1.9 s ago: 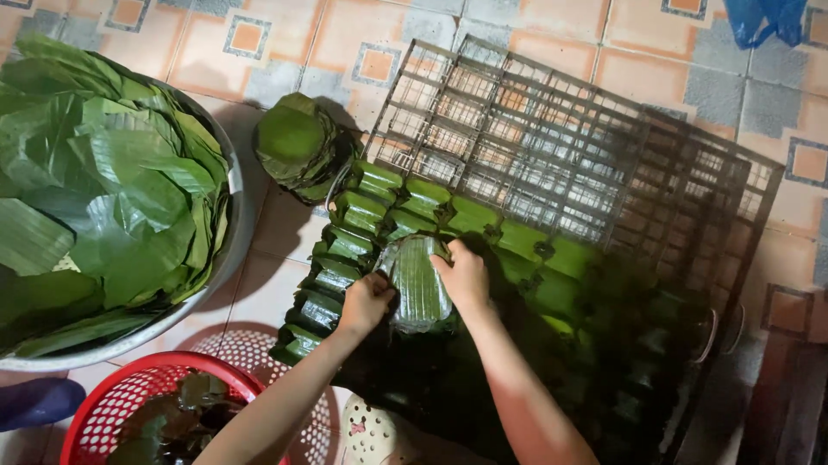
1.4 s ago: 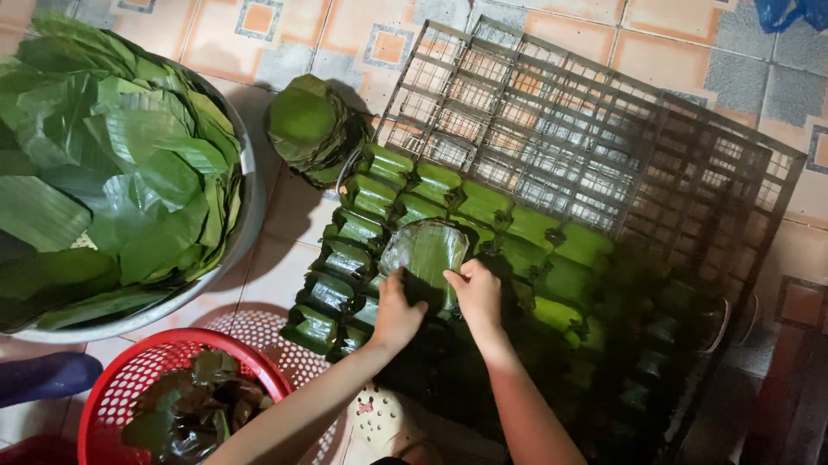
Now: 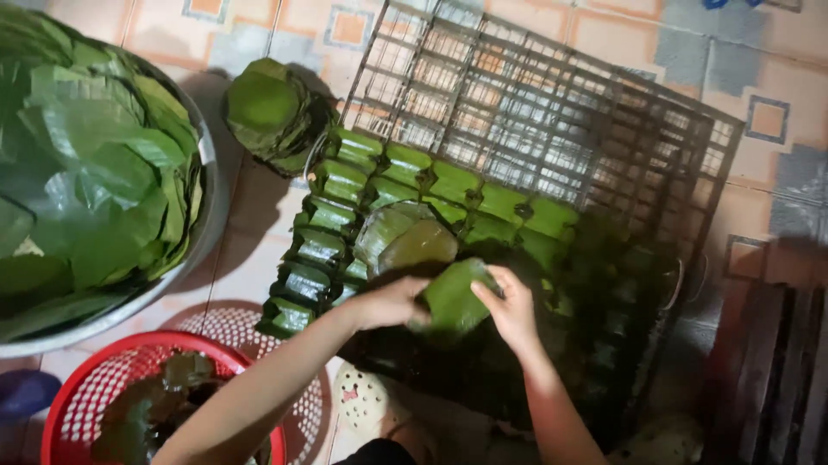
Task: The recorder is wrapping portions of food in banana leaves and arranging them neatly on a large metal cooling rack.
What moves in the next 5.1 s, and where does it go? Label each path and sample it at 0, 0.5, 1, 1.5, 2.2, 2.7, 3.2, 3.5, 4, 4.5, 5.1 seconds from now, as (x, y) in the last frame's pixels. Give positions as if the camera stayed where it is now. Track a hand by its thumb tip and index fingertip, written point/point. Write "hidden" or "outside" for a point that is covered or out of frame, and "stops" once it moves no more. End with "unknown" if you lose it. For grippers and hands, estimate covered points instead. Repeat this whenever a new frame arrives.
round banana leaf piece: (455, 297) (470, 169) (462, 165) (462, 164) (473, 157) stops
round banana leaf piece: hidden hidden hidden hidden (393, 254) (494, 271) (465, 279) (492, 254) (517, 176) (518, 185) (525, 172)
left hand: (430, 328)/(452, 297) (440, 141)/(449, 119) (482, 177)/(498, 150) (449, 161)/(454, 154) (375, 253)/(396, 228) (396, 267)/(407, 255) (470, 272)/(464, 245) (474, 249)/(480, 242) (547, 209)/(562, 187) (493, 182)/(506, 168) (501, 167)/(507, 163)
right hand: (476, 286)/(479, 272) (483, 173)/(491, 172) (488, 173)/(491, 168) (477, 177)/(449, 165) (416, 279)/(416, 265) (510, 268)/(510, 261) (512, 251)/(511, 271) (512, 245)/(529, 252) (549, 195)/(555, 190) (556, 198)/(544, 196) (547, 192)/(519, 175)

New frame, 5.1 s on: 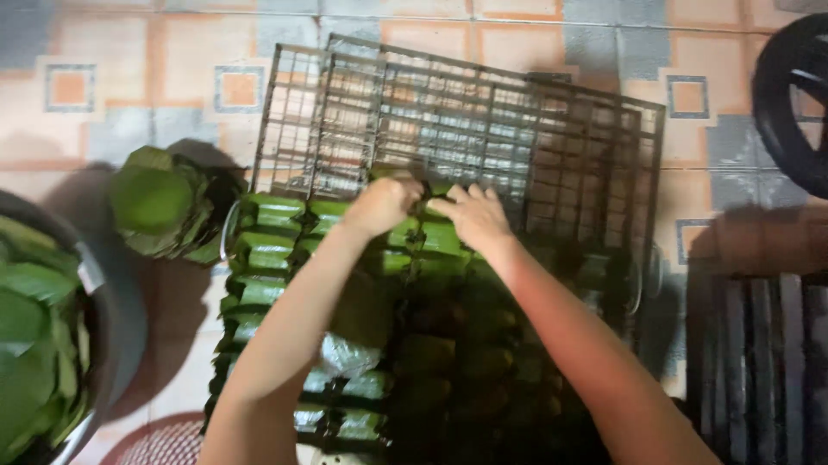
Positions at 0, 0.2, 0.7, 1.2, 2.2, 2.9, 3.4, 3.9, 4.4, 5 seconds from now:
metal grid rack lined with banana leaves: (433, 271) (442, 262) (445, 258) (446, 263) (417, 255) stops
round banana leaf piece: (436, 196) (440, 187) (420, 187) (426, 190) (393, 190) stops
round banana leaf piece: hidden (347, 324) (347, 324) (372, 334) (308, 207) (299, 204) (282, 200) (236, 210) stops
round banana leaf piece: hidden hidden hidden hidden (372, 329) (372, 329) (372, 329) (341, 315) (339, 310) (361, 272)
left hand: (406, 202)/(413, 196) (305, 257)/(308, 253) (290, 329)/(286, 324) (363, 342)/(352, 319) (301, 212)/(291, 182) (309, 206)/(309, 177) (292, 210)/(292, 200) (264, 207)/(265, 200) (259, 236)/(269, 221) (308, 264)/(342, 259)
right hand: (462, 215)/(430, 204) (456, 203)/(421, 197) (451, 208)/(410, 204) (434, 226)/(406, 211) (334, 199)/(344, 196) (345, 201)/(341, 203) (337, 209)/(311, 215) (330, 330)/(328, 295) (341, 333)/(340, 315) (375, 246)/(385, 240)

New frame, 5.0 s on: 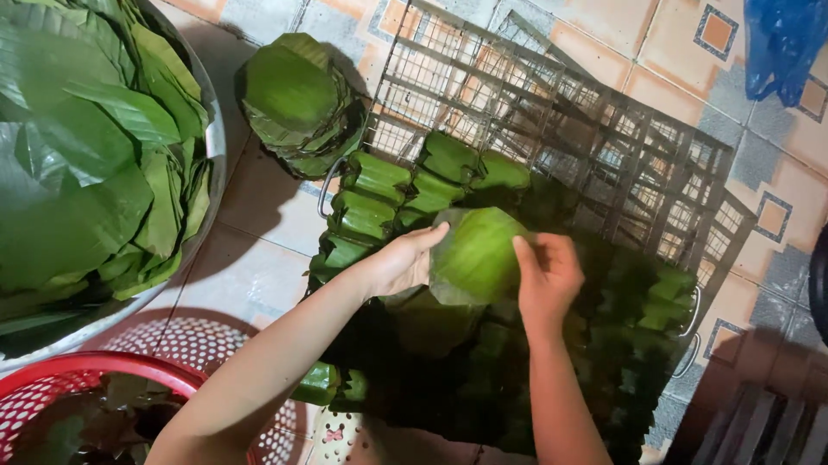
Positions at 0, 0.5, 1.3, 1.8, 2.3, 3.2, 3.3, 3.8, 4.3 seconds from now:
round banana leaf piece: (479, 256) (449, 227) (441, 243) (437, 212) (373, 123) (382, 121) (382, 120) (413, 124) (413, 124)
round banana leaf piece: hidden hidden hidden hidden (426, 298) (426, 298) (426, 298) (426, 298) (451, 298)
left hand: (444, 227)/(468, 235) (437, 224)/(443, 213) (436, 250)/(443, 221) (403, 244)/(416, 218) (405, 162)/(416, 132) (367, 131)/(364, 130) (363, 129)/(364, 130) (407, 215)/(401, 209) (458, 320)/(457, 305)
right hand: (518, 241)/(530, 240) (489, 234)/(500, 218) (474, 237)/(461, 222) (453, 192)/(453, 171) (411, 147)/(414, 139) (405, 149)/(373, 136) (407, 153)/(376, 139) (437, 291)/(441, 258) (479, 318)/(485, 302)

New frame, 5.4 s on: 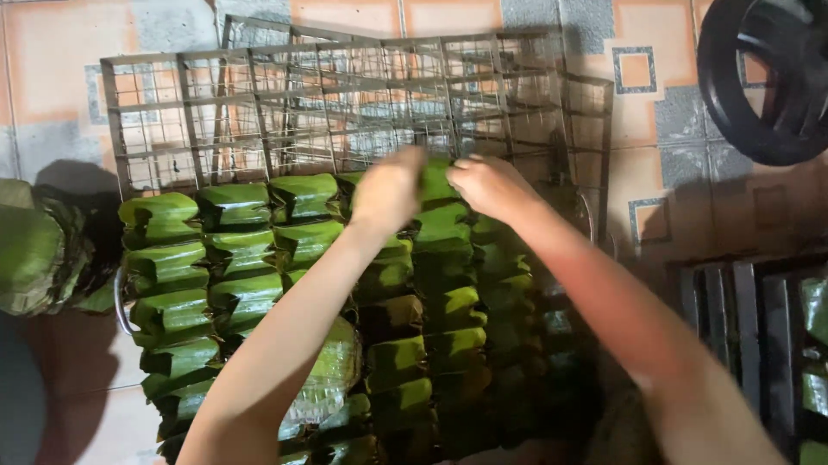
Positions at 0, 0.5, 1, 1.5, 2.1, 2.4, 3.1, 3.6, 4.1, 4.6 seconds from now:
metal grid rack lined with banana leaves: (356, 291) (356, 291) (372, 292) (371, 311) (354, 335) (389, 326) stops
round banana leaf piece: (436, 181) (431, 183) (445, 211) stops
round banana leaf piece: hidden hidden (298, 366) (263, 382) (280, 402) (467, 306) (509, 228) (521, 226) stops
left hand: (411, 189)/(419, 158) (409, 194)/(410, 189) (236, 299)/(238, 284) (230, 393)/(243, 363) (280, 382)/(284, 354) (470, 299)/(471, 282) (534, 253)/(533, 240) (485, 235)/(494, 232) (479, 235)/(487, 234) (305, 276)/(299, 270)
right hand: (460, 186)/(456, 183) (447, 190)/(419, 191) (483, 230)/(490, 199) (480, 268)/(494, 247) (466, 296)/(490, 269) (506, 300)/(506, 293) (547, 245)/(547, 239) (531, 238)/(495, 233) (528, 243)/(495, 237) (465, 318)/(459, 309)

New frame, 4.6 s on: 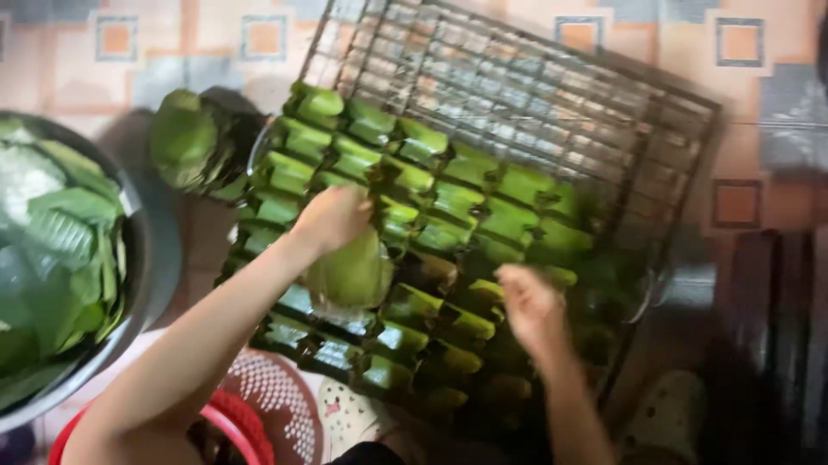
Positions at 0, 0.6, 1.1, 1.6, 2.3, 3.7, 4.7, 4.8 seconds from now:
metal grid rack lined with banana leaves: (433, 252) (433, 252) (433, 252) (433, 252) (433, 252) (433, 252) (444, 320) (444, 308)
round banana leaf piece: (349, 265) hidden hidden hidden (618, 270) (613, 268) hidden hidden
left hand: (376, 215)/(372, 211) (372, 270)/(359, 226) unknown
right hand: (506, 281)/(501, 272) (505, 367)/(505, 360) (762, 397)/(737, 370) (652, 328)/(657, 320) (634, 275)/(643, 280) (621, 287)/(593, 270) (602, 270)/(572, 249) (603, 269)/(576, 250)

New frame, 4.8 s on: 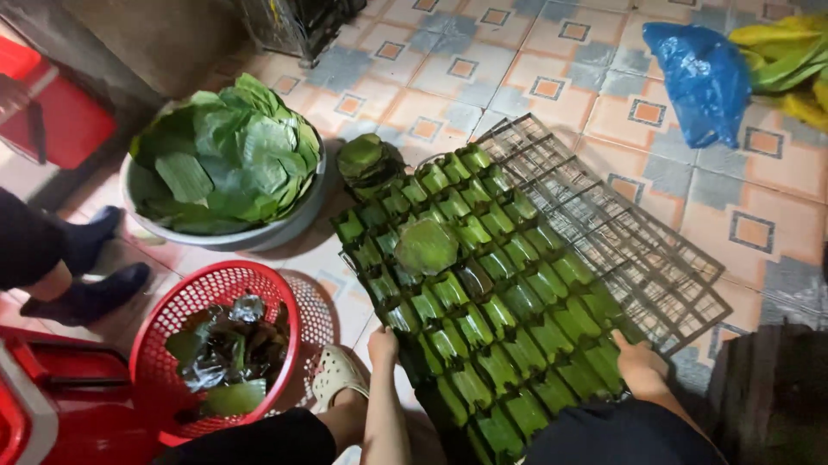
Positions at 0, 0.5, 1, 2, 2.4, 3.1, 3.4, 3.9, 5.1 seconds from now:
metal grid rack lined with banana leaves: (498, 304) (502, 302) (504, 293) (539, 200) (531, 179) (526, 220) (531, 215) (540, 221) (539, 187)
left hand: (390, 326)/(391, 332) (405, 337)/(406, 339) (416, 332)/(418, 338) (443, 200)/(440, 204) (407, 210)/(397, 197) (440, 329)/(409, 318) (439, 330)/(413, 316) (429, 325)/(411, 309) (395, 191)/(391, 185)
right hand: (639, 358)/(620, 336) (650, 345)/(632, 321) (654, 325)/(652, 310) (643, 297)/(649, 333) (580, 330)/(580, 313) (538, 330)/(523, 310) (635, 292)/(641, 262) (638, 303)/(641, 280) (580, 338)/(582, 337)

